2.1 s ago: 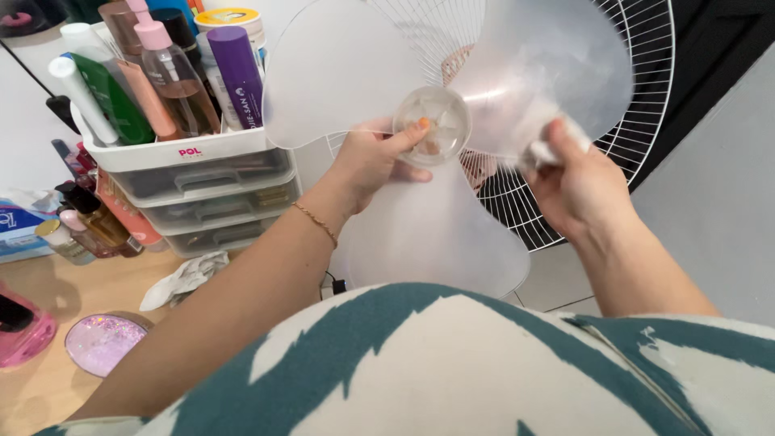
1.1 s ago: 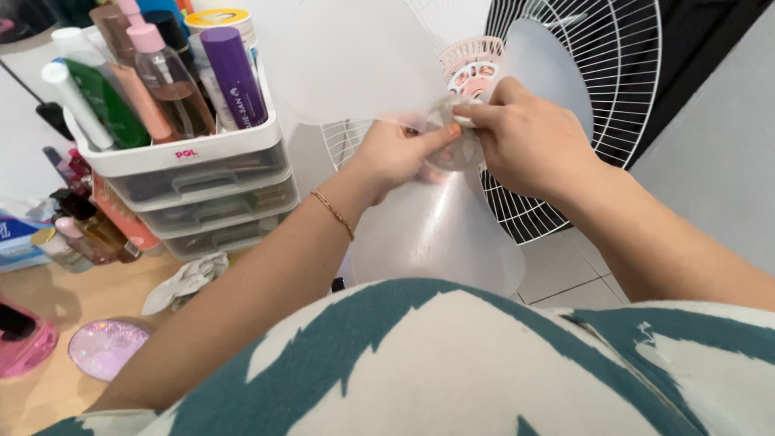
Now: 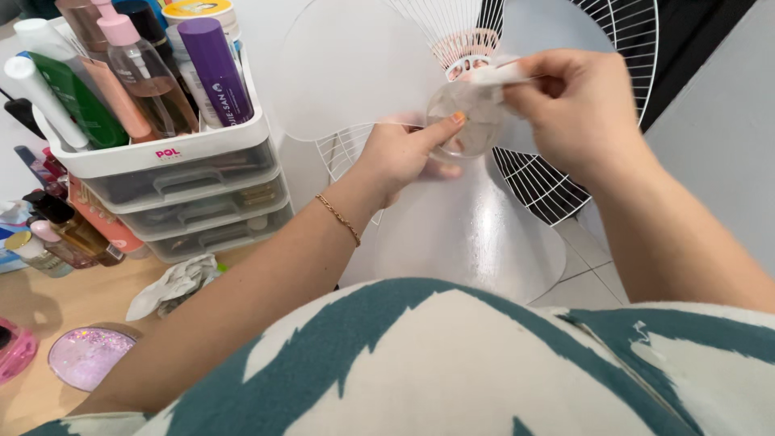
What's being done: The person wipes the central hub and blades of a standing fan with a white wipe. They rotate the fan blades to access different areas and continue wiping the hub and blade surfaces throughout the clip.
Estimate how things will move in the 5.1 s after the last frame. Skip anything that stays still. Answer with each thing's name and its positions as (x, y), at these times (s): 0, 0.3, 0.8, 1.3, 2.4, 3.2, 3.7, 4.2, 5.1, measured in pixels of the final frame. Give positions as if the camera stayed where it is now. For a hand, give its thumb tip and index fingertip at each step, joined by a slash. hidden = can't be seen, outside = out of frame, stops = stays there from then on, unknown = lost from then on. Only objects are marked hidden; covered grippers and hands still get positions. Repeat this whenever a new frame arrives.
translucent three-blade fan propeller: (463, 120) (473, 149) (472, 148) (481, 137) (463, 132) (471, 114) (465, 135) (457, 122) (466, 134)
crumpled white wipe: (496, 80) (470, 124) (487, 119) (555, 38) (467, 113) (553, 51) (472, 103) (525, 68) (484, 133)
left hand: (458, 118)/(455, 137) (473, 144)/(463, 156) (474, 149)/(464, 152) (481, 136)/(475, 143) (472, 131)/(459, 129) (470, 114)/(464, 121) (473, 133)/(466, 126) (456, 122)/(449, 134) (475, 136)/(465, 131)
right hand: (506, 90)/(506, 79) (482, 122)/(481, 109) (483, 122)/(489, 113) (566, 29)/(584, 36) (486, 108)/(481, 103) (563, 38)/(545, 50) (477, 103)/(485, 100) (525, 54)/(534, 59) (491, 128)/(506, 107)

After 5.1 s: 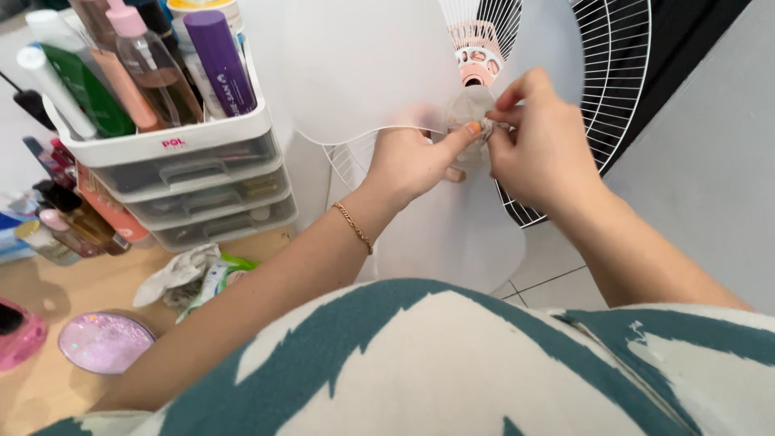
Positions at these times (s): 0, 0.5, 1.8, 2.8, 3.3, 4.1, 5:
translucent three-blade fan propeller: (469, 128) (475, 124) (473, 137) (483, 142) (478, 133) (463, 128) (464, 114)
crumpled white wipe: (487, 128) (495, 120) (482, 139) (505, 125) (512, 123) (488, 132) (555, 110)
left hand: (478, 130)/(468, 125) (473, 125)/(466, 112) (471, 140)/(463, 145) (485, 142)/(474, 140) (479, 135)/(474, 135) (465, 127)/(460, 128) (464, 118)/(453, 120)
right hand: (495, 123)/(510, 102) (512, 115)/(520, 109) (501, 143)/(501, 128) (499, 137)/(520, 115) (512, 114)/(537, 106) (493, 146)/(479, 122) (558, 94)/(532, 107)

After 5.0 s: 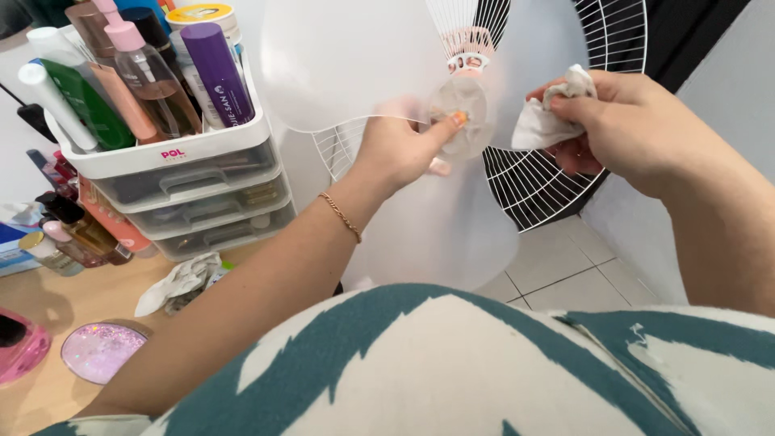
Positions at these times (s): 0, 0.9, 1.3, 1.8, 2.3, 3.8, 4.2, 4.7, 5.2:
translucent three-blade fan propeller: (460, 117) (468, 125) (434, 91) (457, 110) (458, 120) (456, 106) (468, 122) (471, 131) (459, 122)
crumpled white wipe: (551, 111) (486, 147) (539, 145) (497, 132) (465, 144) (582, 96) (495, 127) (493, 128) (545, 97)
left hand: (461, 121)/(449, 123) (470, 126)/(446, 129) (436, 95)/(427, 100) (460, 113)/(456, 119) (463, 119)/(451, 123) (455, 107)/(445, 112) (473, 120)/(457, 118) (482, 131)/(447, 133) (462, 126)/(446, 126)
right hand: (553, 96)/(528, 109) (495, 163)/(485, 129) (531, 144)/(534, 139) (490, 131)/(506, 111) (481, 186)/(489, 154) (599, 105)/(582, 106) (495, 145)/(508, 138) (494, 150)/(508, 144) (529, 104)/(537, 88)

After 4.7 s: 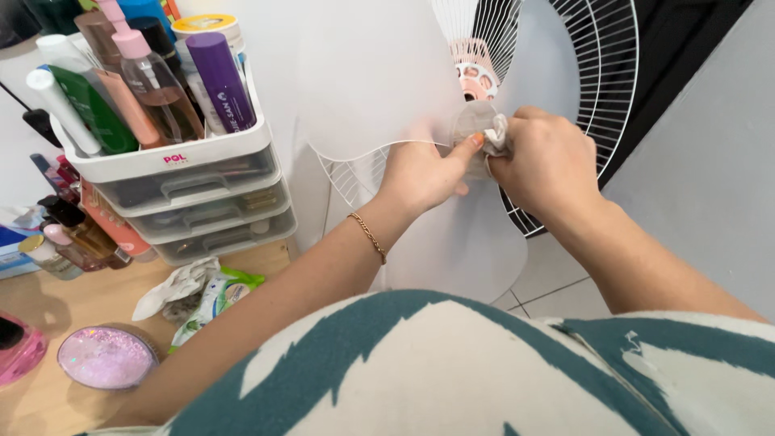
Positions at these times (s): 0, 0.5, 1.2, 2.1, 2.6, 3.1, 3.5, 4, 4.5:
translucent three-blade fan propeller: (473, 139) (462, 130) (471, 135) (469, 140) (463, 119) (469, 131) stops
crumpled white wipe: (495, 137) (546, 108) (520, 113) (484, 141) (518, 84) (493, 127) (479, 146) (480, 141) (485, 140)
left hand: (484, 140)/(450, 141) (465, 134)/(449, 134) (475, 138)/(460, 139) (472, 143)/(448, 141) (464, 125)/(444, 128) (473, 134)/(443, 131) (473, 139)/(445, 132) (474, 133)/(446, 125) (476, 134)/(452, 129)
right hand: (496, 159)/(510, 153) (530, 115)/(539, 99) (523, 107)/(527, 100) (489, 152)/(500, 152) (510, 113)/(508, 94) (499, 137)/(506, 111) (486, 161)/(490, 137) (494, 146)/(492, 136) (501, 144)/(493, 129)

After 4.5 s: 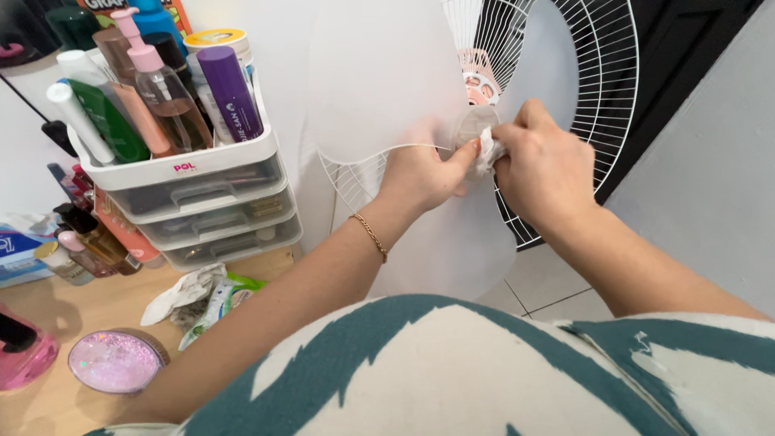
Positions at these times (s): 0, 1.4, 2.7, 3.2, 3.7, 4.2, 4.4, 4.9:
crumpled white wipe: (488, 150) (515, 154) (506, 144) (512, 143) (513, 141) (582, 120) (582, 118) (481, 176)
left hand: (479, 145)/(456, 140) (476, 142)/(457, 142) (482, 152)/(458, 144) (483, 148)/(462, 138) (484, 146)/(461, 139) (445, 114)/(455, 133) (435, 108)/(457, 126) (445, 114)/(457, 127)
right hand: (504, 154)/(496, 140) (491, 170)/(496, 161) (477, 175)/(504, 175) (478, 170)/(508, 178) (478, 169)/(510, 178) (530, 128)/(533, 136) (571, 122)/(558, 119) (465, 201)/(475, 197)

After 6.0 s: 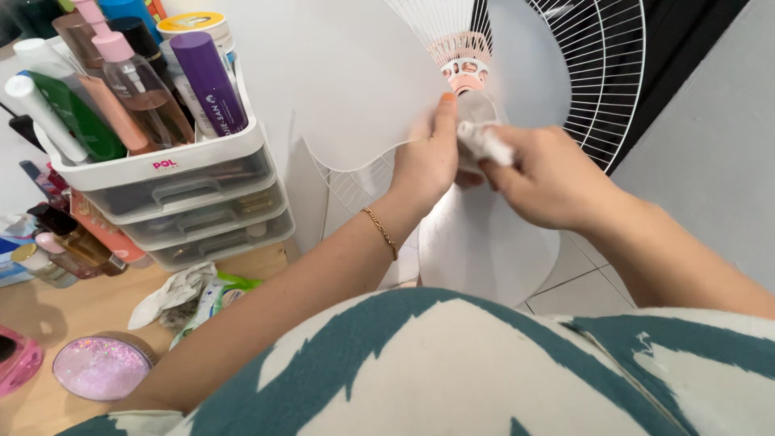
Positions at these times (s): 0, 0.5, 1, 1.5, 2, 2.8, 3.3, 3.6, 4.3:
translucent three-blade fan propeller: (475, 131) (479, 148) (478, 143) (478, 156) (477, 135) (475, 141) (477, 153) (477, 148) (486, 126)
crumpled white wipe: (484, 144) (487, 168) (577, 93) (494, 168) (556, 98) (477, 121) (481, 138) (483, 132) (520, 90)
left hand: (449, 94)/(447, 109) (461, 119)/(455, 145) (455, 107)/(450, 141) (458, 118)/(459, 152) (452, 96)/(446, 131) (461, 112)/(458, 138) (472, 118)/(459, 145) (466, 122)/(462, 132) (447, 88)/(473, 114)
right hand: (489, 165)/(477, 157) (517, 173)/(485, 154) (570, 103)/(560, 102) (514, 184)/(493, 165) (550, 102)/(542, 95) (481, 144)/(499, 133) (484, 159)/(491, 154) (489, 155)/(500, 143) (500, 106)/(506, 96)

